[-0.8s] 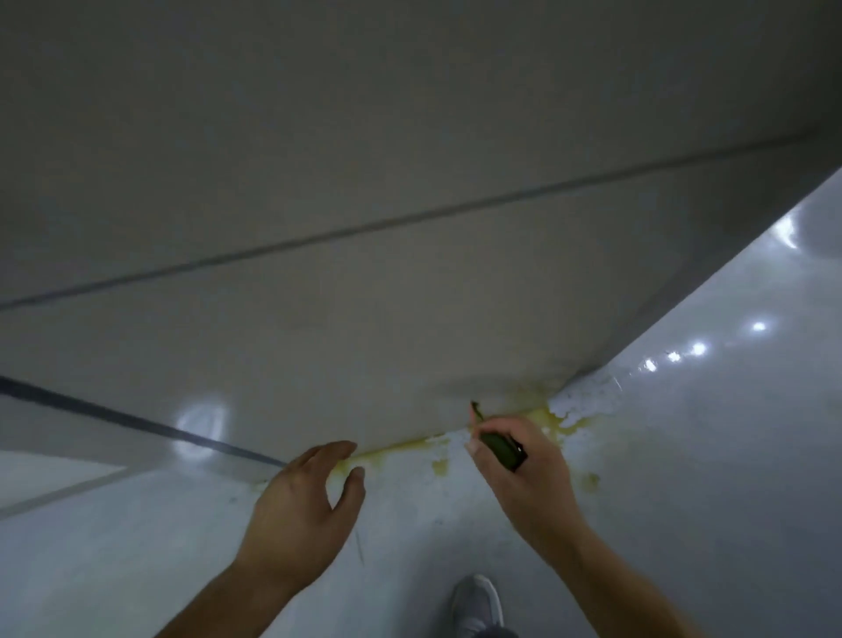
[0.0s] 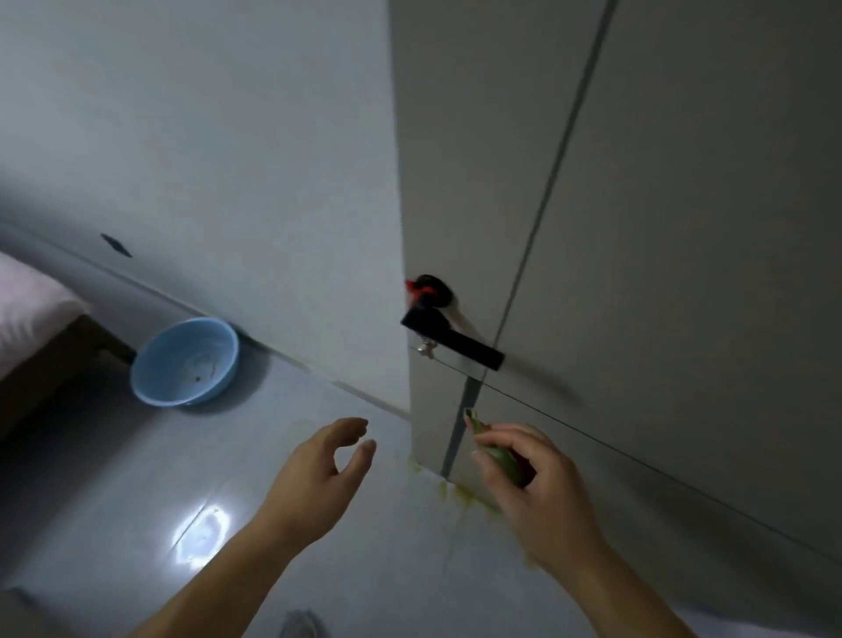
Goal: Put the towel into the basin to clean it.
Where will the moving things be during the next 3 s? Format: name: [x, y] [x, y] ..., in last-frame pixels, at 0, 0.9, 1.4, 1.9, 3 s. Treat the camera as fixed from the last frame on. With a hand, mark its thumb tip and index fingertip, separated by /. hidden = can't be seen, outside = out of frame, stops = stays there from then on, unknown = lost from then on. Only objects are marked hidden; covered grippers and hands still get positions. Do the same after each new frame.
green and orange towel: [501, 456] [99, 315] [128, 310] [198, 362] [221, 376]
left hand: [369, 438]/[366, 416] [21, 342]/[29, 336] [64, 330]/[69, 329] [171, 357]/[177, 359] [216, 371]/[217, 370]
right hand: [475, 456]/[474, 447] [81, 322]/[83, 318] [116, 313]/[119, 312] [192, 363]/[194, 360] [223, 375]/[229, 377]

